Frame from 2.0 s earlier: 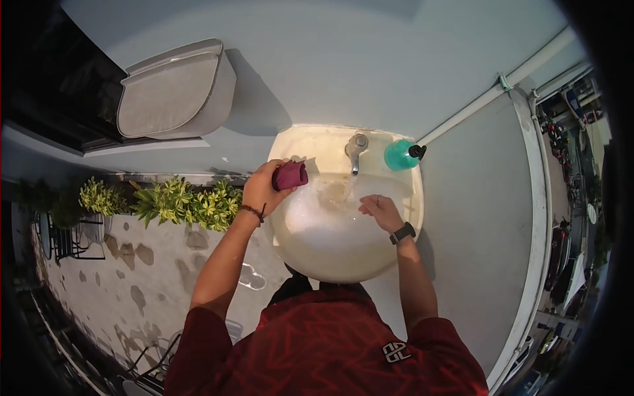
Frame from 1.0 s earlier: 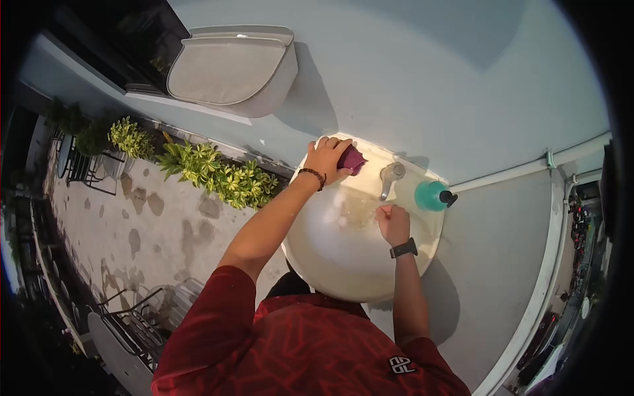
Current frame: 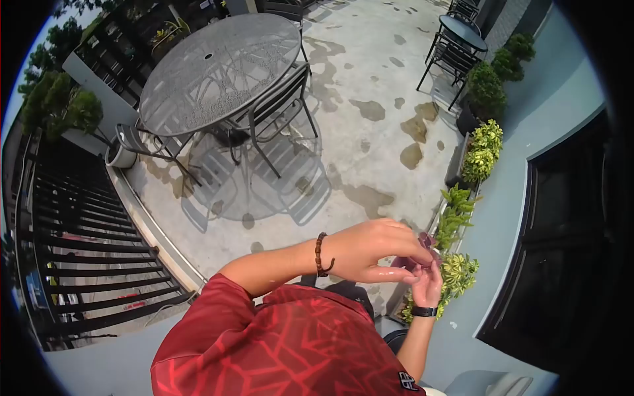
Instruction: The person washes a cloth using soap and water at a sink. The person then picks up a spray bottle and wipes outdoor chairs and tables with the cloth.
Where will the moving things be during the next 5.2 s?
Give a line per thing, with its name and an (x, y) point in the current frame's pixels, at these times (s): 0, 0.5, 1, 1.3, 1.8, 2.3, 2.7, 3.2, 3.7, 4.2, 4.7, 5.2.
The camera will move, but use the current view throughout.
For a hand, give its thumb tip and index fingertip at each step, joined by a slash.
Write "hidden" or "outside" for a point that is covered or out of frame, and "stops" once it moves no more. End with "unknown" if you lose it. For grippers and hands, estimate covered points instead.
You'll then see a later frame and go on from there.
magenta cloth: (418, 252) (434, 143) (405, 68) (381, 44) (344, 59) (321, 170) (327, 149) (282, 145) (271, 137) (346, 96) (359, 82) (369, 70)
gray slatted metal chair: (272, 111) (272, 111) (272, 111) (277, 111) (310, 128) (297, 137) (284, 133) (284, 130) (281, 119) (300, 130) (299, 114) (286, 89)
left hand: (408, 281)/(426, 258) (366, 61)/(370, 63) (310, 78)/(307, 90) (270, 89)/(277, 88) (305, 124)/(315, 123) (314, 121)/(313, 131) (314, 112)/(311, 117) (310, 116)/(312, 116) (305, 103)/(305, 105) (317, 119)/(315, 125) (317, 105)/(310, 111) (296, 74)/(294, 81)
right hand: (436, 261)/(427, 256) (444, 124)/(439, 127) (416, 40)/(404, 37) (381, 17)/(373, 17) (338, 40)/(331, 46) (326, 153)/(315, 161) (325, 130)/(316, 138) (286, 130)/(277, 131) (275, 135)/(264, 129) (327, 86)/(332, 92) (294, 65)/(294, 72) (350, 62)/(356, 63)

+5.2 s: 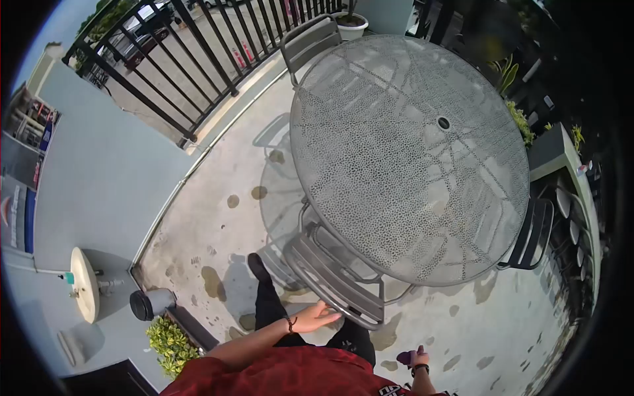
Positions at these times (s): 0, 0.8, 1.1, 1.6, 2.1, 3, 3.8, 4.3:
magenta cloth: (407, 357) (271, 240) (266, 202) (207, 140) (275, 51) (285, 62) (278, 89) (279, 107)
gray slatted metal chair: (335, 275) (335, 262) stops
gray slatted metal chair: (315, 51) (315, 51) (315, 51) (305, 40) (274, 13) (288, 40) (284, 53) (285, 48)
left hand: (330, 302)/(329, 294) (224, 77)/(228, 74) (250, 36)/(252, 42) (300, 27)/(298, 32) (258, 2)/(259, 5) outside/(242, 2) (242, 9)/(239, 13) outside/(241, 3)
right hand: (415, 342)/(416, 347) (258, 255)/(263, 271) (258, 198)/(261, 213) (212, 140)/(210, 148) (264, 51)/(265, 53) (277, 63)/(283, 59) (269, 86)/(279, 85) (284, 108)/(280, 111)

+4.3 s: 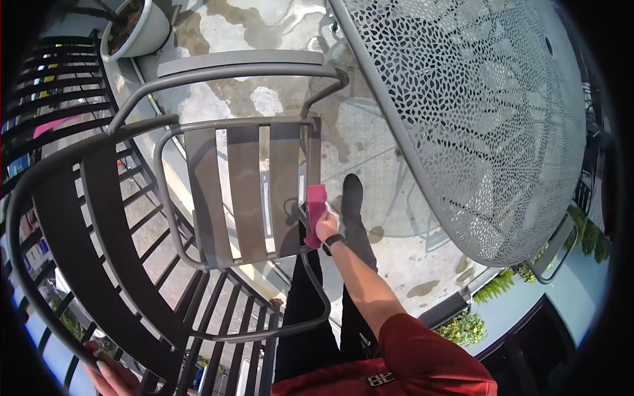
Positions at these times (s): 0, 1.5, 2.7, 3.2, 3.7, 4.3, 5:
magenta cloth: (316, 213) (538, 252) (414, 103) hidden hidden outside outside
gray slatted metal chair: (208, 208) (325, 167) (307, 98) stops
left hand: (84, 365)/(91, 349) (282, 247)/(262, 209) unknown
right hand: (327, 207)/(321, 211) (537, 286)/(526, 272) (472, 108)/(469, 129) unknown

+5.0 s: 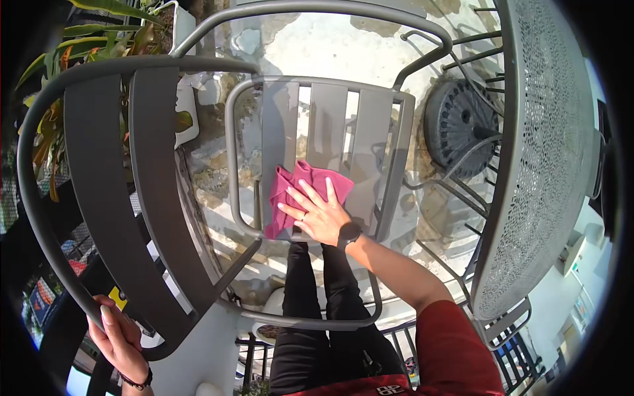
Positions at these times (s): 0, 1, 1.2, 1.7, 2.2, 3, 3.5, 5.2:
magenta cloth: (305, 195) (390, 95) (393, 160) (416, 286) (498, 311) hidden hidden hidden
gray slatted metal chair: (272, 168) (297, 188) (297, 198) (405, 259) hidden hidden hidden hidden
left hand: (99, 304)/(105, 292) (103, 304)/(109, 292) (109, 303)/(109, 291) (184, 358)/(164, 347) (546, 194)/(545, 158) unknown
right hand: (300, 220)/(284, 203) (394, 121)/(398, 102) (403, 187)/(402, 176) (419, 289)/(408, 283) (423, 350)/(419, 346) unknown

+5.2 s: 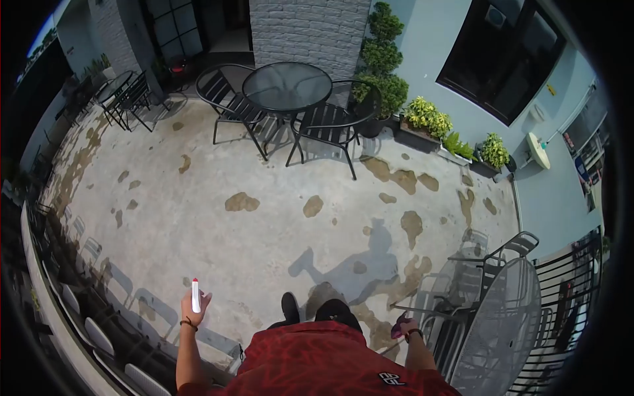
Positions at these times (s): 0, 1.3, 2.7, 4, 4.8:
magenta cloth: (401, 327) (338, 107) (314, 78) (229, 105) (206, 90)
white spray bottle with red nozzle: (196, 297) (221, 134) (241, 165) (153, 149) (143, 147)
left hand: (208, 296)/(201, 298) (223, 136)/(218, 135) (241, 166)/(236, 166) (156, 150)/(154, 153) (144, 147)/(140, 148)
right hand: (392, 317)/(393, 309) (341, 107)/(342, 106) (309, 82)/(314, 77) (223, 107)/(226, 103) (207, 88)/(210, 89)

